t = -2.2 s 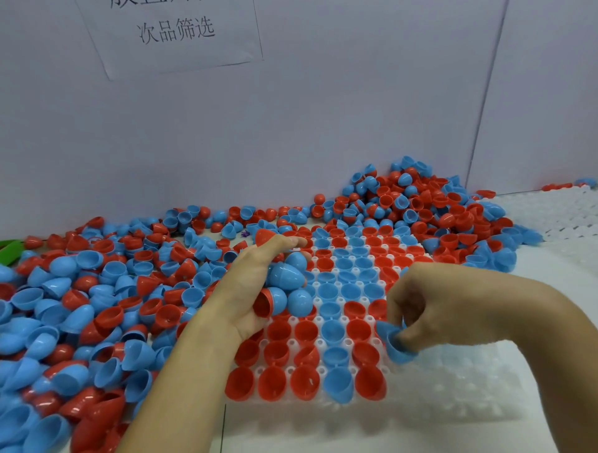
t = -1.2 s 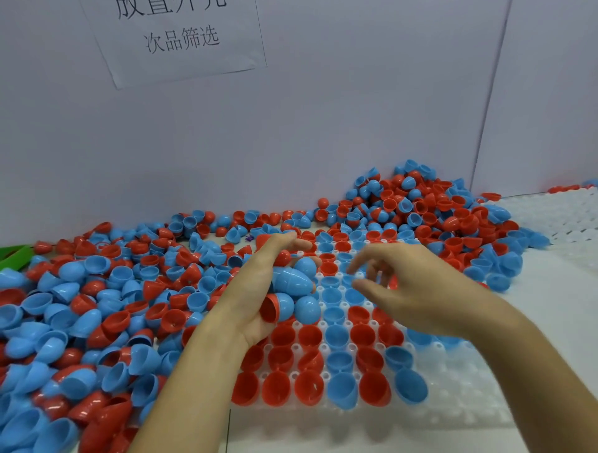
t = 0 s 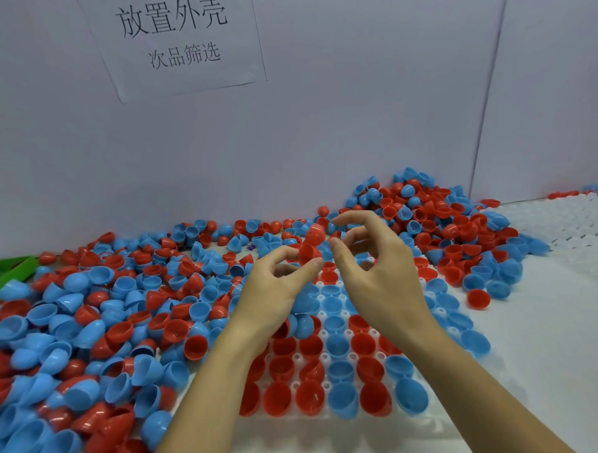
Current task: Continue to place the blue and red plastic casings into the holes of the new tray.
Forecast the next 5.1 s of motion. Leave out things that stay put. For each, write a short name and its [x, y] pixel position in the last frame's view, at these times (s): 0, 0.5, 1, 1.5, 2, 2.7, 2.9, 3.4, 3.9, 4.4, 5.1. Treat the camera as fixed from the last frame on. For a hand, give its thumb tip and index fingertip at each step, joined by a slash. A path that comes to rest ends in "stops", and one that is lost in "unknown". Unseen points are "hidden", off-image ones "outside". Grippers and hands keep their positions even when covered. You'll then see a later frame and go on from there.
small handful of mostly blue casings: [302, 308] [294, 276] [300, 306] [290, 299] [297, 302] [293, 293] [288, 286] [283, 279] [294, 282] [297, 296] [284, 291]
pair of red casings: [311, 244] [320, 247] [349, 245] [387, 259] [438, 394] stops
pair of blue casings: hidden hidden hidden hidden hidden hidden hidden hidden [306, 264] [318, 255] [325, 250]
nested red and blue casing: [287, 327] [285, 323] [284, 319] [282, 316] [286, 319] [285, 313] [281, 305] [283, 302] [289, 312] [294, 320] [285, 315]
left hand: [324, 252]/[317, 253] [332, 261]/[323, 254] [319, 257]/[312, 255] [298, 253]/[298, 252] [299, 254]/[301, 252] [288, 273]/[299, 254] [282, 265]/[288, 253] [282, 239]/[290, 245] [307, 240]/[319, 245] [318, 248]/[326, 252] [296, 249]/[300, 261]
right hand: [328, 237]/[332, 224] [318, 251]/[321, 229] [348, 238]/[348, 239] [388, 256]/[382, 254] [429, 383]/[424, 377] [326, 269]/[318, 265] [299, 266]/[294, 261] [298, 265]/[296, 255] [308, 241]/[307, 237] [325, 223]/[326, 236] [327, 250]/[323, 247]

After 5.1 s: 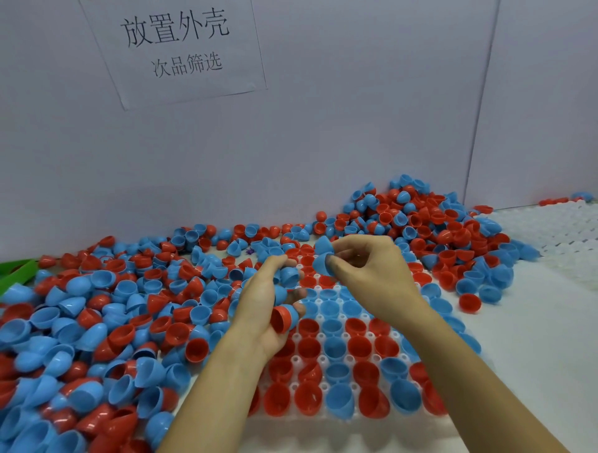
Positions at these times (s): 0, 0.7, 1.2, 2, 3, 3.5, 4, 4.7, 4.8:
small handful of mostly blue casings: [284, 295] [286, 298] [288, 298] [306, 301] [291, 308] [292, 307] [289, 300] [290, 281] [299, 277]
pair of blue casings: [323, 256] [462, 383] [469, 387] stops
pair of blue casings: hidden hidden hidden [312, 290] [412, 274] [497, 392] stops
nested red and blue casing: [284, 319] [285, 322] [291, 323] [297, 334] [293, 326] [295, 329] [294, 321] [314, 280] [320, 275]
left hand: [295, 255]/[300, 266] [297, 259]/[301, 268] [281, 248]/[301, 269] [312, 261]/[318, 274] [285, 249]/[292, 256] [289, 254]/[294, 260] [277, 257]/[291, 266] [287, 253]/[300, 260] [298, 248]/[307, 256]
right hand: [325, 256]/[322, 252] [447, 374]/[446, 369] [419, 331]/[409, 325] [322, 268]/[312, 265] [401, 276]/[401, 269] [480, 381]/[467, 368] [388, 320]/[379, 304] [316, 273]/[309, 274] [322, 268]/[317, 267]

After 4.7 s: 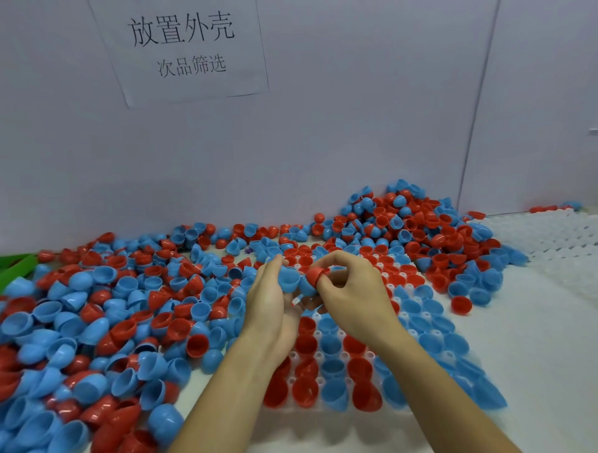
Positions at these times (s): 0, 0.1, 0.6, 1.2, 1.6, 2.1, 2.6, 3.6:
small handful of mostly blue casings: [290, 280] [298, 276] [294, 273] [299, 285] [210, 276] [285, 284] [291, 273] hidden
left hand: [287, 253]/[299, 260] [299, 249]/[307, 256] [309, 256]/[313, 266] [324, 260]/[326, 269] [189, 228]/[204, 236] [283, 262]/[302, 252] [282, 257]/[299, 238] [226, 256]/[231, 265]
right hand: [315, 273]/[308, 274] [320, 268]/[316, 267] [320, 268]/[319, 273] [315, 263]/[310, 257] [315, 267]/[308, 242] [299, 281]/[290, 273] [306, 272]/[305, 272] [388, 250]/[372, 245]

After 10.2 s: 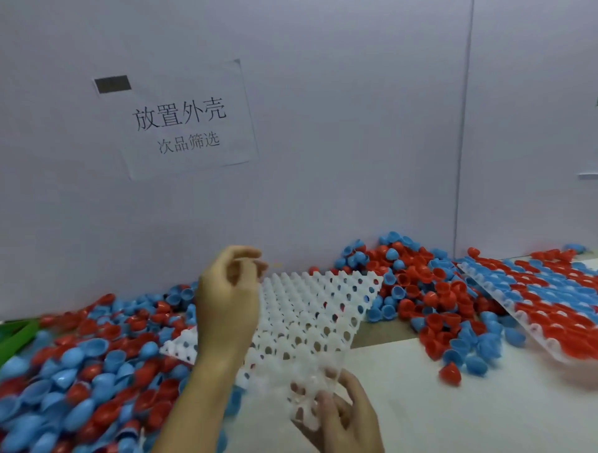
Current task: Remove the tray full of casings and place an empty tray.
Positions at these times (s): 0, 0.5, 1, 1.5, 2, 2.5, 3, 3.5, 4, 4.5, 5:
empty white perforated tray: hidden [271, 287] [300, 301] [302, 294] [308, 297] [320, 374] [332, 402] [331, 393] [321, 386] [316, 376] [316, 376]

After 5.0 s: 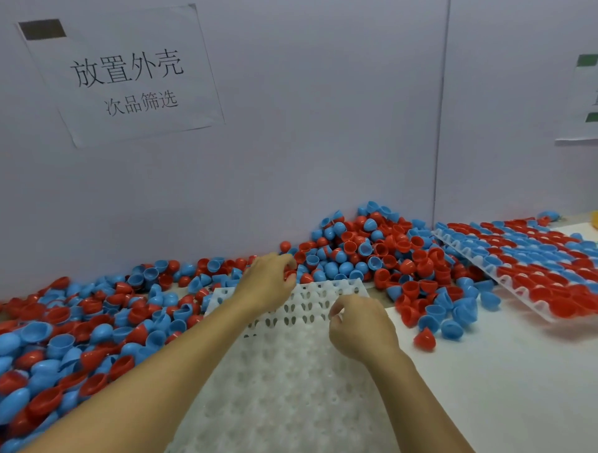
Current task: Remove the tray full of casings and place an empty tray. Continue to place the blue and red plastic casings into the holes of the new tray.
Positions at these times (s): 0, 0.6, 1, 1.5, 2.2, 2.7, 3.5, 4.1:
large handful of red and blue casings: hidden [296, 257] [292, 255] [271, 258] [283, 259] [225, 241] [210, 323] [215, 339]
red casing: hidden hidden hidden hidden hidden hidden [191, 268] [218, 272]
left hand: [294, 271]/[295, 264] [318, 274]/[292, 241] [299, 271]/[289, 248] [275, 271]/[265, 234] [289, 265]/[274, 254] [234, 220]/[223, 227] [234, 313]/[232, 302] [239, 331]/[248, 307]
right hand: [338, 313]/[329, 309] [337, 308]/[329, 306] [339, 310]/[330, 307] [338, 309]/[329, 305] [335, 311]/[325, 307] [334, 312]/[328, 308] [265, 266]/[247, 263] [228, 281]/[218, 277]

